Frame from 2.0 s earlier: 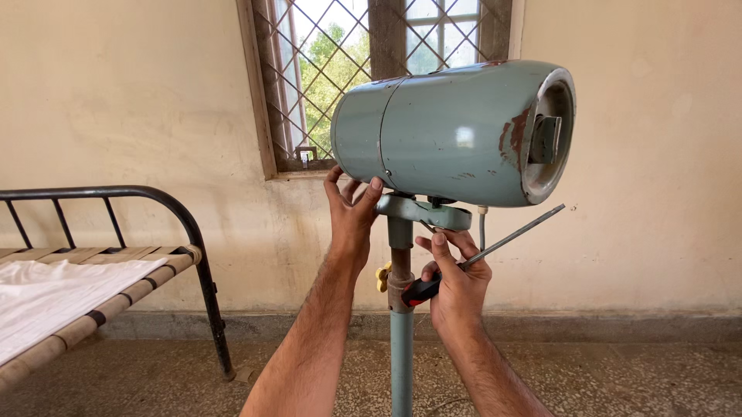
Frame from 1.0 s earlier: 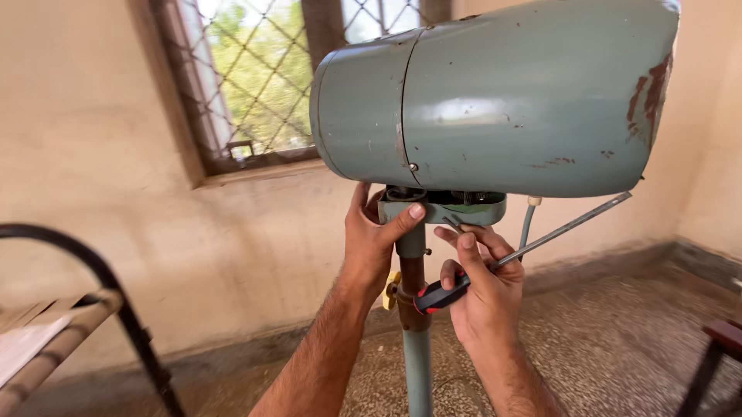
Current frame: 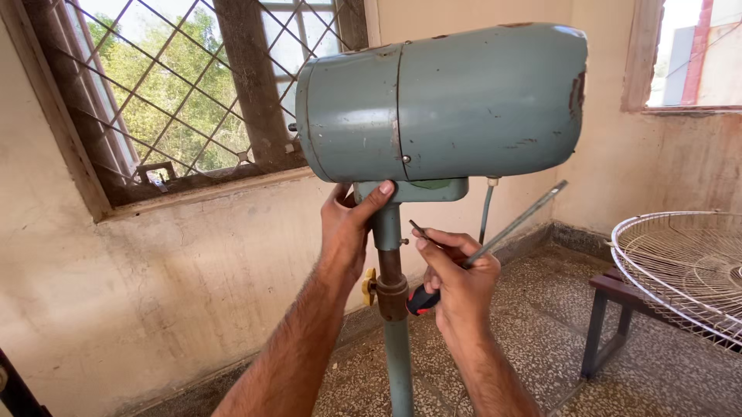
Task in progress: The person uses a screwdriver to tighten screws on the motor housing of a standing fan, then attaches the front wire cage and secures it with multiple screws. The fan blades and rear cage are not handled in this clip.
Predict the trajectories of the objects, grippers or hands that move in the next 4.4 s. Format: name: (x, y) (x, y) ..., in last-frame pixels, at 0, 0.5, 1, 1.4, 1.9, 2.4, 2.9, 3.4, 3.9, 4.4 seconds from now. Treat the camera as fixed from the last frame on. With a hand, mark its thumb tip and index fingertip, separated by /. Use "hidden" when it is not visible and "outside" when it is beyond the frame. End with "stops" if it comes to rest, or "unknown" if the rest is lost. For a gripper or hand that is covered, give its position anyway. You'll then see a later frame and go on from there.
teal standing fan motor housing: (441, 107) (458, 100) (468, 90) (473, 89) (490, 92) (478, 89) (460, 100) (450, 110) (447, 117) (446, 115)
red and black screwdriver: (478, 254) (452, 225) (479, 228) (477, 230) (470, 241) (471, 226) (464, 223) (459, 221) (464, 224) (459, 226)
small metal screw: (417, 228) (401, 216) (422, 208) (420, 215) (408, 226) (417, 210) hidden hidden hidden hidden
left hand: (387, 186)/(368, 174) (390, 183)/(386, 185) (384, 174)/(381, 189) (380, 173)/(386, 205) (388, 179)/(395, 197) (382, 180)/(389, 198) (371, 189)/(381, 184) (374, 195)/(378, 177) (369, 197)/(375, 180) (370, 192)/(382, 188)
right hand: (423, 244)/(427, 233) (400, 233)/(405, 227) (418, 225)/(425, 220) (420, 227)/(426, 223) (416, 242)/(421, 234) (419, 224)/(425, 219) (405, 216)/(412, 210) (407, 216)/(431, 219) stops

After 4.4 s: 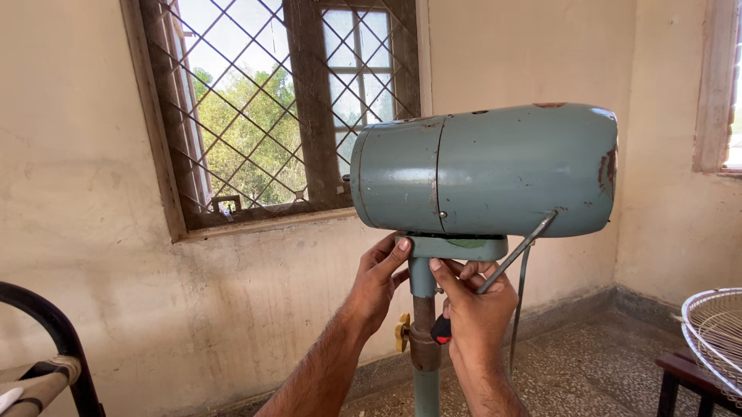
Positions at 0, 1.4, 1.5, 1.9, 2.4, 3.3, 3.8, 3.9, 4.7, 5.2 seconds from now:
red and black screwdriver: (492, 279) (498, 272) (499, 273) (493, 313) (469, 343) (461, 344) (461, 353) (461, 356) (467, 345) (464, 347)
left hand: (404, 238)/(419, 235) (426, 264)/(437, 261) (424, 267)/(436, 260) (424, 269)/(435, 255) (434, 273)/(444, 256) (439, 269)/(437, 258) (448, 272)/(447, 265) (450, 272)/(450, 271) (447, 270)/(456, 261) (449, 273)/(454, 263)
right hand: (439, 266)/(461, 274) (443, 260)/(473, 269) (443, 259)/(473, 275) (477, 338)/(481, 326) (465, 369)/(474, 323) (459, 371)/(466, 355) (458, 374)/(463, 362) (463, 376)/(461, 366) (457, 374)/(472, 350) (465, 366)/(467, 354)

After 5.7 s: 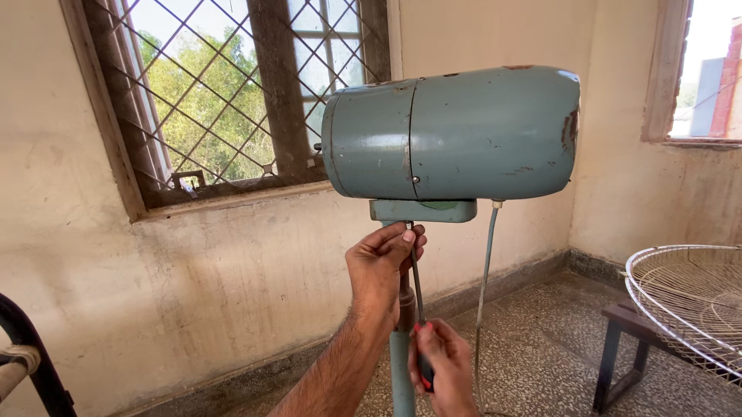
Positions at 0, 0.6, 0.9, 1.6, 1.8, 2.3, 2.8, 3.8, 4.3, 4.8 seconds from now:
red and black screwdriver: (420, 309) (421, 309) (420, 310) (412, 308) (417, 307) (417, 305) (411, 309) (399, 318) (403, 312) (405, 308)
small metal screw: (409, 226) (411, 225) (407, 226) (409, 225) (407, 223) (403, 221) (402, 223) stops
left hand: (408, 235)/(410, 226) (410, 233)/(410, 225) (405, 235)/(407, 225) (409, 238)/(404, 225) (406, 233)/(401, 220) (400, 230)/(397, 222) (401, 235)/(398, 222) (392, 232)/(393, 225) (398, 237)/(392, 225) (402, 234)/(394, 223)
right hand: (427, 325)/(413, 337) (415, 331)/(421, 328) (434, 328)/(421, 330) (420, 324)/(397, 337) (418, 327)/(420, 326) (421, 330)/(416, 324) (426, 328)/(412, 333) (414, 337)/(390, 352) (416, 333)/(393, 342) (407, 330)/(397, 334)

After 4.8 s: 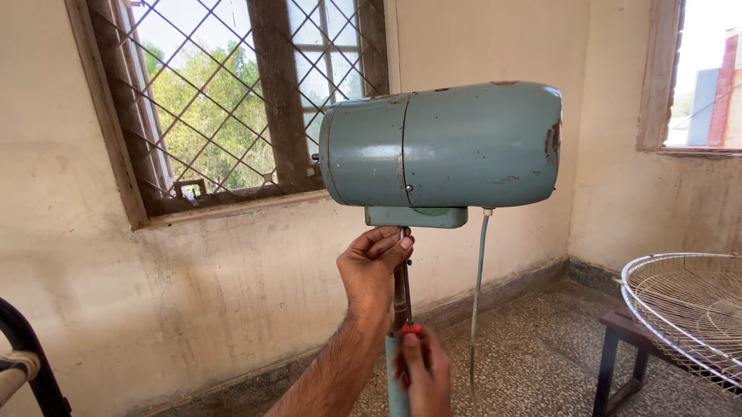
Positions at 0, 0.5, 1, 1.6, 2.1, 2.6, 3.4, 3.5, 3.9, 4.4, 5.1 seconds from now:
teal standing fan motor housing: (438, 146) (438, 146) (438, 146) (438, 146) (438, 146) (438, 146) (438, 146) (438, 146) (438, 146) (438, 146) (412, 23)
red and black screwdriver: (409, 315) (416, 313) (424, 310) (413, 317) (409, 317) (401, 315) (403, 315) (400, 316) (406, 317) (412, 324) (599, 163)
left hand: (407, 241)/(399, 231) (407, 243)/(403, 232) (408, 242)/(401, 228) (408, 242)/(403, 229) (402, 248)/(397, 233) (404, 245)/(397, 232) (397, 249)/(395, 236) (396, 248)/(394, 235) (399, 248)/(406, 243) (414, 254)/(412, 248) (295, 96)/(303, 111)
right hand: (412, 337)/(402, 341) (410, 340)/(415, 340) (423, 339)/(433, 334) (428, 337)/(406, 350) (426, 339)/(401, 350) (408, 339)/(390, 351) (421, 331)/(399, 353) (420, 335)/(395, 356) (425, 335)/(401, 355) (428, 347)/(410, 366) (545, 178)/(543, 183)

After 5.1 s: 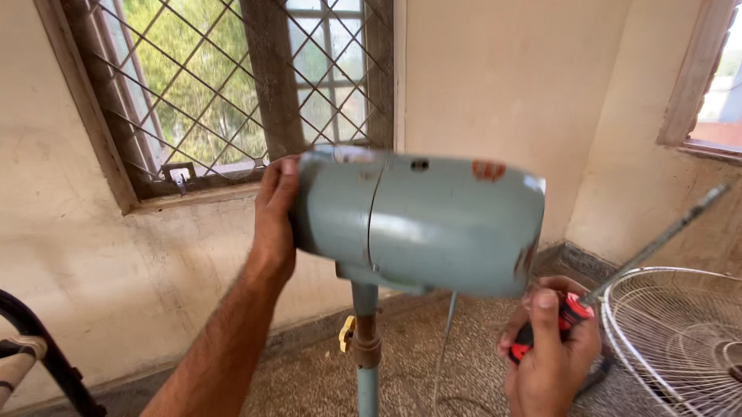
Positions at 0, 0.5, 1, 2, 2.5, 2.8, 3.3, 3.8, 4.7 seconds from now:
teal standing fan motor housing: (415, 220) outside (448, 23) (435, 56) (400, 81) (380, 101) (368, 131) (359, 126) (409, 123)
red and black screwdriver: (603, 287) (579, 132) (538, 137) (483, 116) (434, 129) (417, 145) (471, 140) (416, 149) outside
left hand: (293, 166)/(303, 162) (385, 129)/(363, 128) (391, 184)/(339, 143) (404, 183)/(317, 149) (389, 163)/(312, 201) (381, 165)/(310, 209) (361, 179)/(312, 230) (379, 191)/(326, 247) outside/(737, 158)
right hand: (545, 294)/(544, 285) (523, 154)/(542, 184) (508, 147)/(522, 173) (471, 125)/(472, 144) (416, 134)/(425, 157) (403, 146)/(415, 172) (463, 143)/(466, 171) (411, 151)/(413, 174) outside

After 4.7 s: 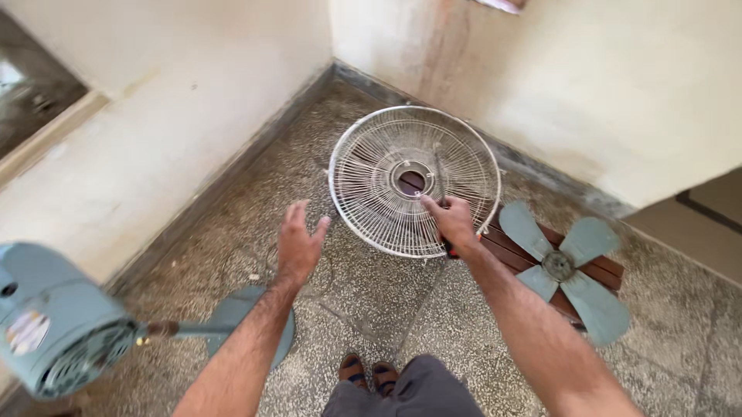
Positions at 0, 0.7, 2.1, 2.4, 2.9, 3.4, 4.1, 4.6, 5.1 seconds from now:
red and black screwdriver: (443, 199) (509, 140) (457, 64) (373, 43) (216, 84) (12, 111) (2, 102) (12, 122) (146, 222)
white wire fan cage: (413, 181) (423, 174) (368, 173) (297, 203) (168, 301) (135, 297) (74, 298) (81, 298) (63, 306)
left hand: (326, 218)/(305, 198) (375, 184)/(350, 172) (295, 250)/(272, 260) (242, 331)/(205, 362) outside outside outside outside outside
right hand: (424, 199)/(432, 215) (498, 155)/(506, 146) (441, 83)/(458, 84) (358, 71)/(378, 71) (210, 109)/(252, 104) (29, 153)/(78, 132) (8, 141)/(55, 122) (2, 158)/(50, 126) (143, 241)/(162, 234)

